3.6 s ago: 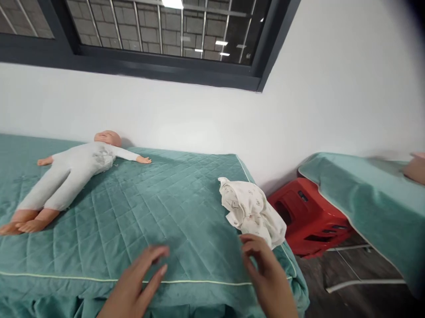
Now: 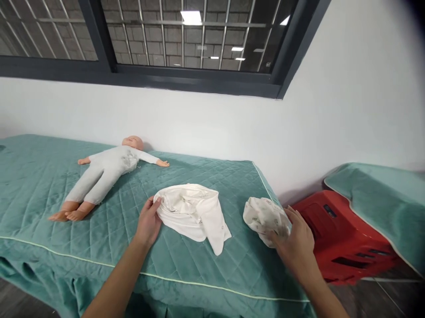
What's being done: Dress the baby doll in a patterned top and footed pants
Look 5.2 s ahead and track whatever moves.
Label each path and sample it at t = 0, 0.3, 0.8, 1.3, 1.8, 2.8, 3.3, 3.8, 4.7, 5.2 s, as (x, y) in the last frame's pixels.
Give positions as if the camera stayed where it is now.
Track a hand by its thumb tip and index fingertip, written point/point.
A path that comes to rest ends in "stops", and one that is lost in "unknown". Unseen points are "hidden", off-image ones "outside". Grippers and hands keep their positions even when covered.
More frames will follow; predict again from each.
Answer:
white patterned baby top: (193, 213) (193, 214) (153, 193) (176, 210) (178, 228) (188, 191) (188, 194) (189, 191) (180, 189) (186, 185)
left hand: (161, 196)/(162, 194) (185, 190)/(184, 192) (114, 162)/(123, 153) (115, 175)/(118, 164) (171, 202)/(174, 196) (180, 170)/(176, 164) (181, 171)/(177, 166) (180, 169)/(177, 166) (168, 172)/(172, 168) (142, 176)/(137, 174)
right hand: (265, 224)/(277, 207) (203, 201)/(206, 182) (205, 170)/(192, 162) (226, 175)/(221, 174) (185, 202)/(184, 193) (193, 175)/(201, 166) (193, 175)/(201, 169) (194, 176)/(201, 169) (184, 178)/(187, 170) (163, 169)/(164, 165)

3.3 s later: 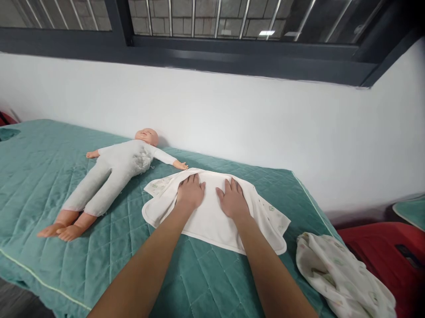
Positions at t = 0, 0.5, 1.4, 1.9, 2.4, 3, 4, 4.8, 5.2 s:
white patterned baby top: (211, 212) (214, 209) (209, 208) (219, 205) (220, 206) (217, 208) stops
left hand: (204, 181)/(198, 173) (203, 178)/(198, 172) (189, 183)/(194, 178) (156, 183)/(151, 179) (152, 174)/(153, 170) (149, 179)/(153, 171) (168, 213)/(175, 205) (174, 215)/(180, 211) (193, 227)/(196, 226)
right hand: (219, 188)/(227, 180) (219, 189)/(228, 179) (207, 191)/(212, 179) (182, 176)/(182, 169) (183, 180)/(181, 176) (189, 181)/(190, 178) (201, 174)/(203, 170) (207, 176)/(201, 171) (209, 178)/(205, 172)

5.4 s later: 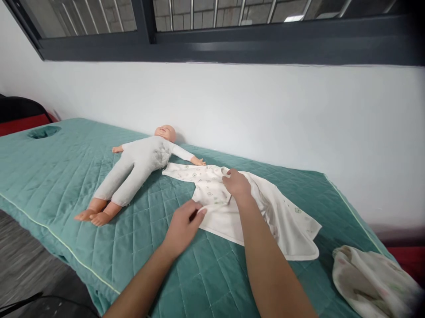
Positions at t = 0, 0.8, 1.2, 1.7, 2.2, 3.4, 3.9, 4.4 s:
baby doll with white cloth body: (147, 155) (147, 155) (147, 155) (147, 155) (147, 155) (148, 144) (225, 183) (232, 187)
left hand: (204, 210)/(204, 216) (190, 204)/(196, 195) (190, 206)/(197, 200) (209, 222)/(213, 220) (210, 219)/(204, 230) (120, 143)/(133, 152) (204, 189)/(209, 188) (201, 179)/(203, 187)
right hand: (225, 177)/(225, 173) (217, 183)/(216, 173) (290, 207)/(298, 212) (298, 193)/(294, 192) (242, 227)/(249, 237) (155, 116)/(168, 113) (233, 153)/(250, 148) (235, 156)/(240, 149)

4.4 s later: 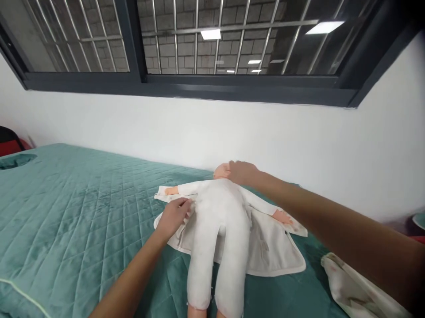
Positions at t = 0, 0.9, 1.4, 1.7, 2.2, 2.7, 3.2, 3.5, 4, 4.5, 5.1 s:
baby doll with white cloth body: (222, 206) (238, 215) (246, 215) (245, 214) (244, 213) (242, 216) (240, 214) (230, 211) (219, 209) stops
white patterned baby top: (258, 237) (201, 227) (201, 228) (201, 230) (201, 229) (201, 225) (200, 224) (195, 226) (245, 239) (204, 212) (204, 214)
left hand: (193, 201)/(195, 208) (184, 196)/(187, 198) (179, 196)/(182, 196) (187, 199)/(190, 201) (196, 201)/(197, 204) (186, 198)/(181, 198) (187, 199)/(187, 199) (197, 195)/(199, 197) (213, 186)/(215, 188) (238, 252)/(245, 245) (202, 245)/(203, 251)
right hand: (222, 176)/(225, 169) (200, 192)/(194, 186) (206, 199)/(200, 193) (206, 199)/(202, 196) (203, 195)/(200, 190) (269, 204)/(267, 207) (266, 203)/(266, 206) (255, 202)/(255, 205) (240, 207)/(238, 201) stops

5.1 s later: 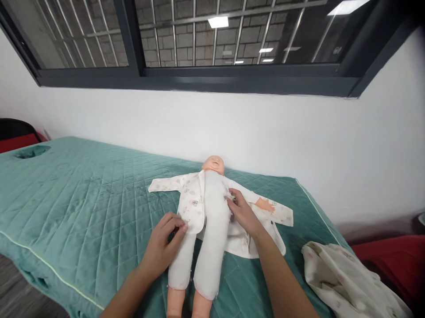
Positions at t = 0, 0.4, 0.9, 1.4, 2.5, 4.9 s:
white patterned baby top: (193, 200) (194, 209) (193, 200) (193, 200) hidden (226, 200)
left hand: (185, 224)/(186, 231) (214, 175)/(217, 178) (170, 222)/(171, 209) (177, 223)/(177, 212) (264, 204)/(264, 202) (229, 185)/(226, 180)

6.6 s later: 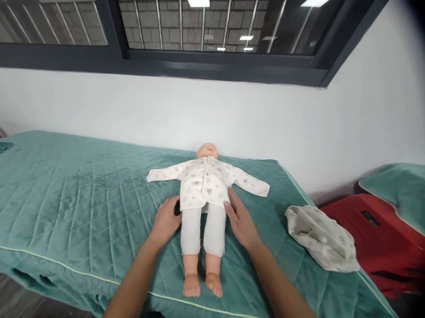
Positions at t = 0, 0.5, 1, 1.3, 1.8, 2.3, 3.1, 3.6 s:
left hand: (183, 210)/(186, 198) (177, 208)/(178, 209) (175, 195)/(177, 190) (185, 168)/(194, 169) (174, 159)/(181, 159) (153, 164)/(154, 162) (189, 165)/(186, 177) (193, 164)/(197, 178)
right hand: (225, 203)/(227, 188) (237, 213)/(236, 207) (246, 200)/(241, 194) (232, 172)/(222, 175) (239, 166)/(230, 167) (258, 170)/(255, 166) (220, 156)/(220, 161) (213, 155)/(215, 159)

